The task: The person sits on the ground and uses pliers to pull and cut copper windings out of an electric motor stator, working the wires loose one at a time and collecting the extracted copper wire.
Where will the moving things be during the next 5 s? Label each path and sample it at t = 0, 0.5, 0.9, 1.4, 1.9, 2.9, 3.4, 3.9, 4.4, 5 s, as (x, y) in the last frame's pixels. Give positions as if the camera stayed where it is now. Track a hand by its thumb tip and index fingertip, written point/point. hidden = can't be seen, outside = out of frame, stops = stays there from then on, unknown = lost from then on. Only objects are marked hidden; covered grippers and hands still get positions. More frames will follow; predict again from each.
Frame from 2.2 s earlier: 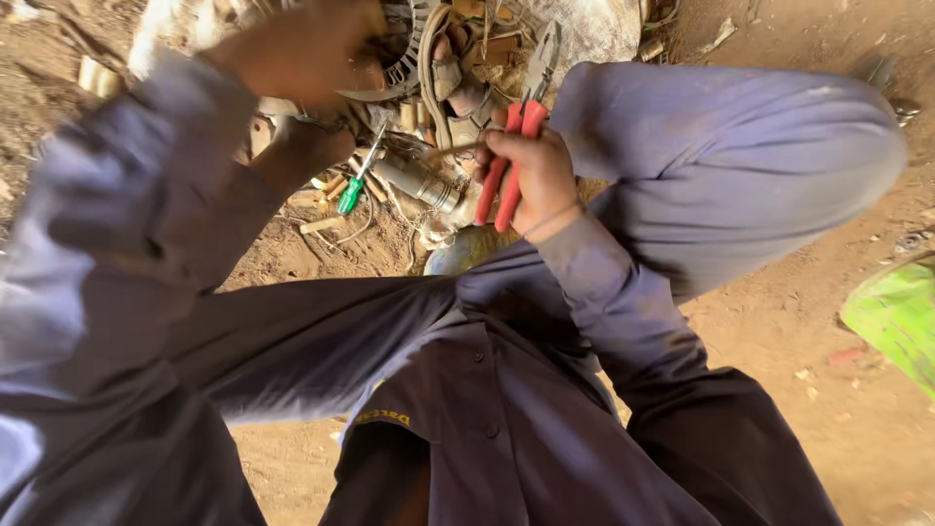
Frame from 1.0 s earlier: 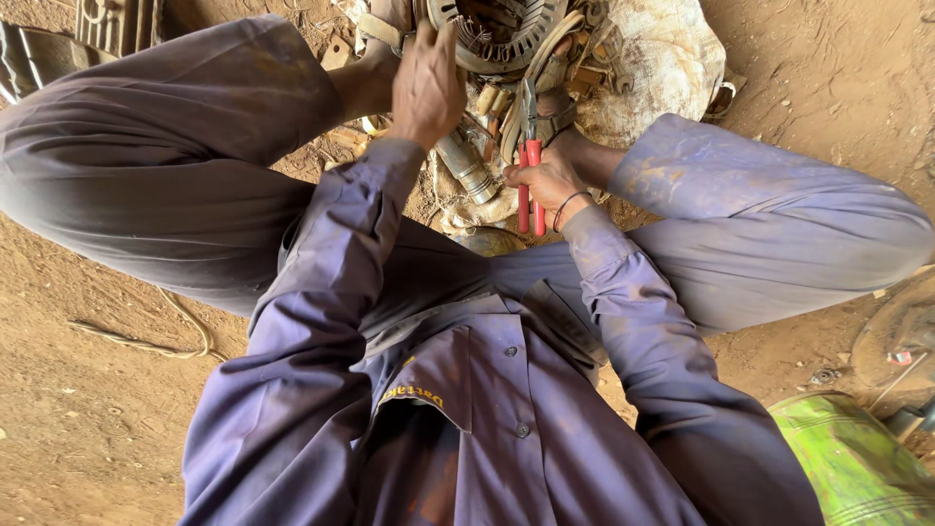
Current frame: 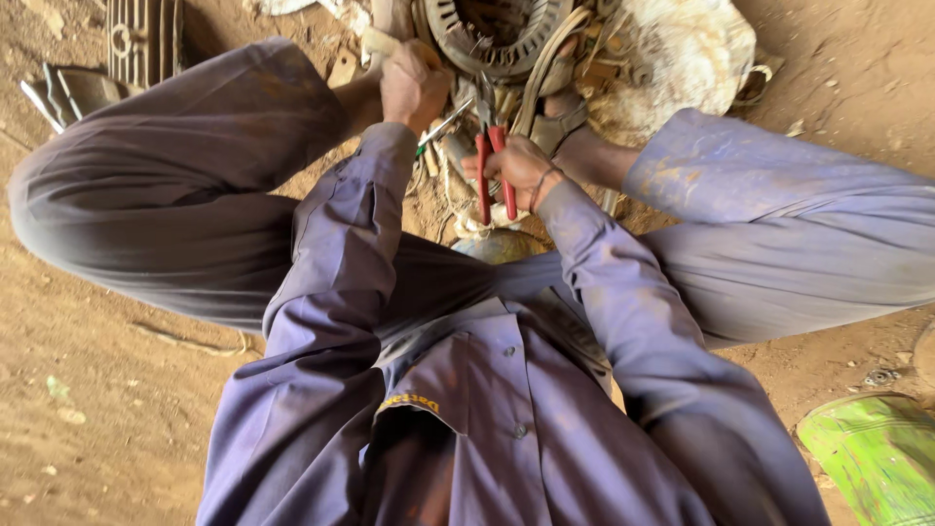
red-handled pliers: (489, 143) (488, 143) (481, 146) (481, 145) (466, 124) (467, 124) (471, 126) (475, 136) (457, 158) (462, 192)
left hand: (445, 47)/(439, 42) (483, 27)/(467, 34) (489, 24)/(472, 31) (452, 30)/(447, 39) (464, 86)/(468, 97) (466, 82)/(473, 98) (473, 72)/(482, 98) (505, 83)/(498, 109) (485, 125)/(492, 114) (439, 84)/(456, 92)
right hand: (479, 165)/(473, 147) (478, 166)/(471, 141) (464, 167)/(465, 149) (470, 165)/(466, 144) (452, 139)/(442, 126) (458, 124)/(449, 123) (465, 138)/(459, 135) (470, 134)/(462, 138) (455, 135)/(447, 142) (459, 214)/(454, 188)

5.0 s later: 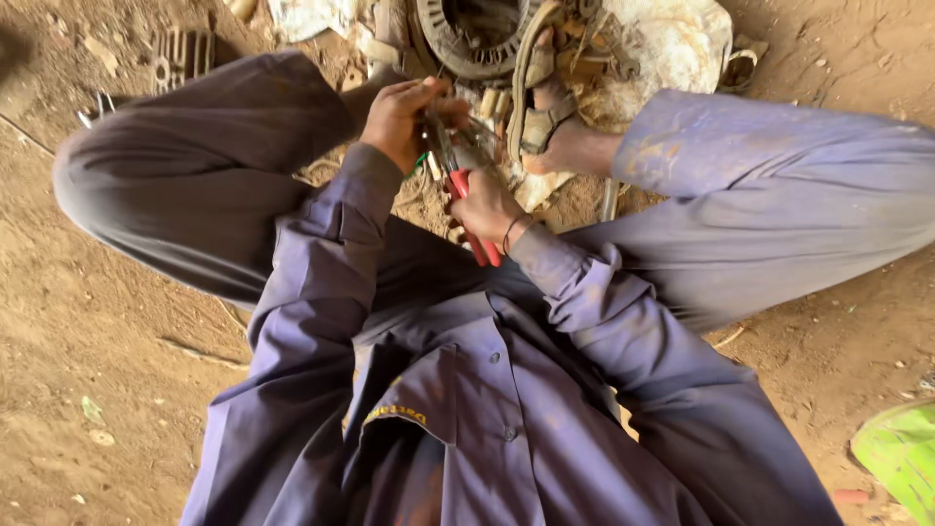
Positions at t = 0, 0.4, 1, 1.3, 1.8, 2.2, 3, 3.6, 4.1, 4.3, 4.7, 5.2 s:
red-handled pliers: (459, 184) (472, 174) (476, 133) (470, 130) (461, 172) (472, 173) (474, 130) (469, 132) (470, 127) (470, 126) (471, 174) (466, 178)
bunch of copper wire strands: (434, 91) (430, 92) (418, 64) (419, 63) (345, 38) (422, 88) (404, 37) (406, 37) (408, 40) (408, 39) (337, 18) (416, 60)
left hand: (431, 82)/(448, 90) (425, 73)/(437, 80) (425, 63)/(437, 71) (425, 62)/(436, 70) (333, 28)/(344, 27) (413, 67)/(430, 76) (405, 49)/(416, 61) (409, 51)/(418, 64) (411, 53)/(420, 67) (410, 52)/(420, 65) (339, 21)/(350, 23) (413, 54)/(419, 67)
right hand: (456, 206)/(451, 181) (482, 198)/(481, 181) (466, 157)/(463, 136) (463, 140)/(455, 133) (442, 192)/(445, 185) (472, 193)/(479, 180) (463, 145)/(461, 134) (462, 145)/(456, 135) (462, 140)/(453, 130) (456, 128)/(454, 131) (452, 177)/(453, 175) (462, 199)/(466, 188)

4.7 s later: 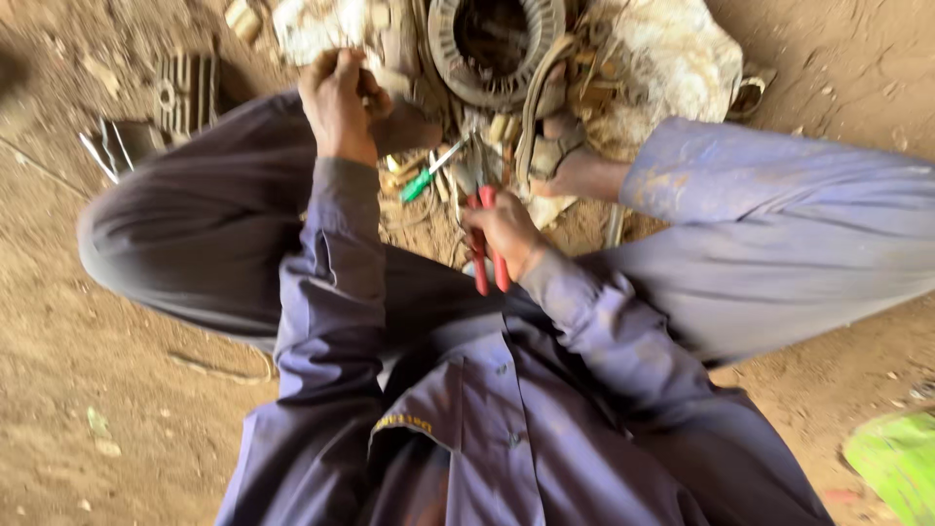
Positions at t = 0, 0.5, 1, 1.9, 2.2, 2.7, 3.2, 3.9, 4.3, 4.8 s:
red-handled pliers: (484, 205) (477, 205) (490, 155) (492, 214) (489, 216) (485, 161) (480, 150) (494, 211) (490, 196) (477, 154)
bunch of copper wire strands: (351, 53) (429, 93) (416, 71) (375, 67) (437, 130) (414, 65) (413, 61) (437, 124) (421, 72) (409, 59)
left hand: (353, 55)/(363, 57) (427, 87)/(433, 100) (423, 81)/(433, 97) (374, 60)/(390, 66) (437, 108)/(448, 120) (416, 76)/(428, 87) (422, 75)/(432, 89) (439, 114)/(451, 134) (424, 78)/(430, 99) (416, 69)/(425, 91)
right hand: (464, 208)/(465, 205) (473, 226)/(476, 214) (487, 163)/(477, 155) (483, 231)/(481, 223) (484, 233)/(495, 227) (465, 164)/(476, 164) (469, 157)/(461, 153) (483, 230)/(500, 211) (479, 214)/(475, 202) (469, 168)/(457, 151)

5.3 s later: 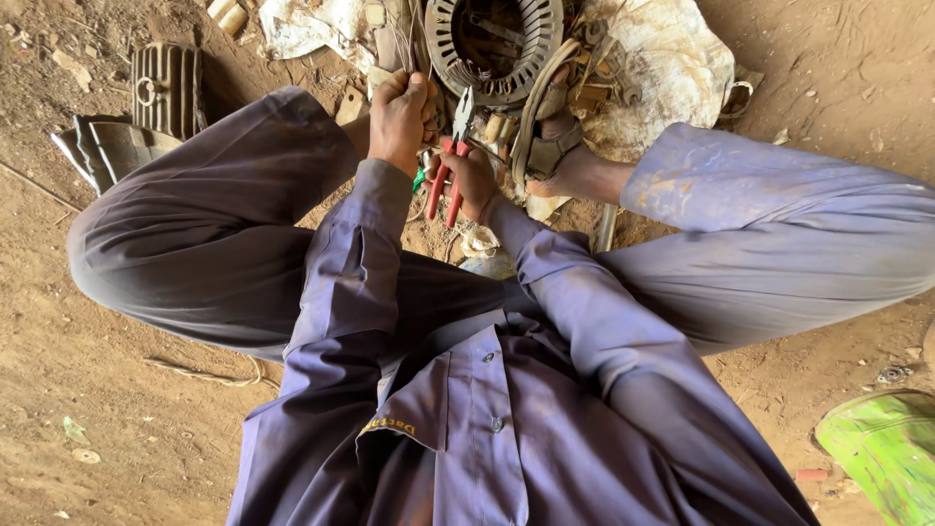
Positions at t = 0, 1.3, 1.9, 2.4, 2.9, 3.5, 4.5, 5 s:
red-handled pliers: (454, 152) (503, 219) (492, 152) (489, 149) stops
bunch of copper wire strands: (411, 61) (455, 100) (400, 49) stops
left hand: (421, 73)/(427, 96) (455, 102)/(461, 111) (412, 56)/(423, 76) (419, 63)/(428, 81) stops
right hand: (439, 150)/(433, 137) (495, 235)/(507, 221) (480, 156)/(476, 152) (482, 142)/(469, 140) (482, 157)/(485, 163) (490, 158)/(488, 158) (489, 128)/(473, 142) (482, 151)/(478, 154)

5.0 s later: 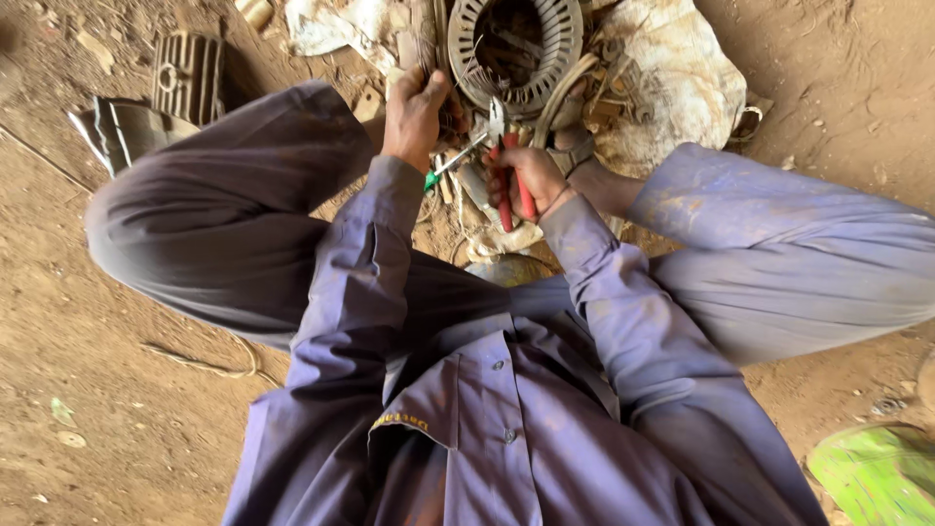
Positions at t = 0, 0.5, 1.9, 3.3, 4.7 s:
red-handled pliers: (503, 153) (526, 206) (510, 156) stops
bunch of copper wire strands: (428, 58) (377, 39) (436, 64) stops
left hand: (442, 69)/(447, 85) (400, 45)/(408, 62) (454, 71)/(455, 86) (457, 78)/(459, 87) (456, 88)/(451, 94)
right hand: (495, 158)/(492, 161) (511, 216)/(510, 204) (504, 163)/(499, 166) (510, 159)/(505, 166) (512, 161)/(496, 164)

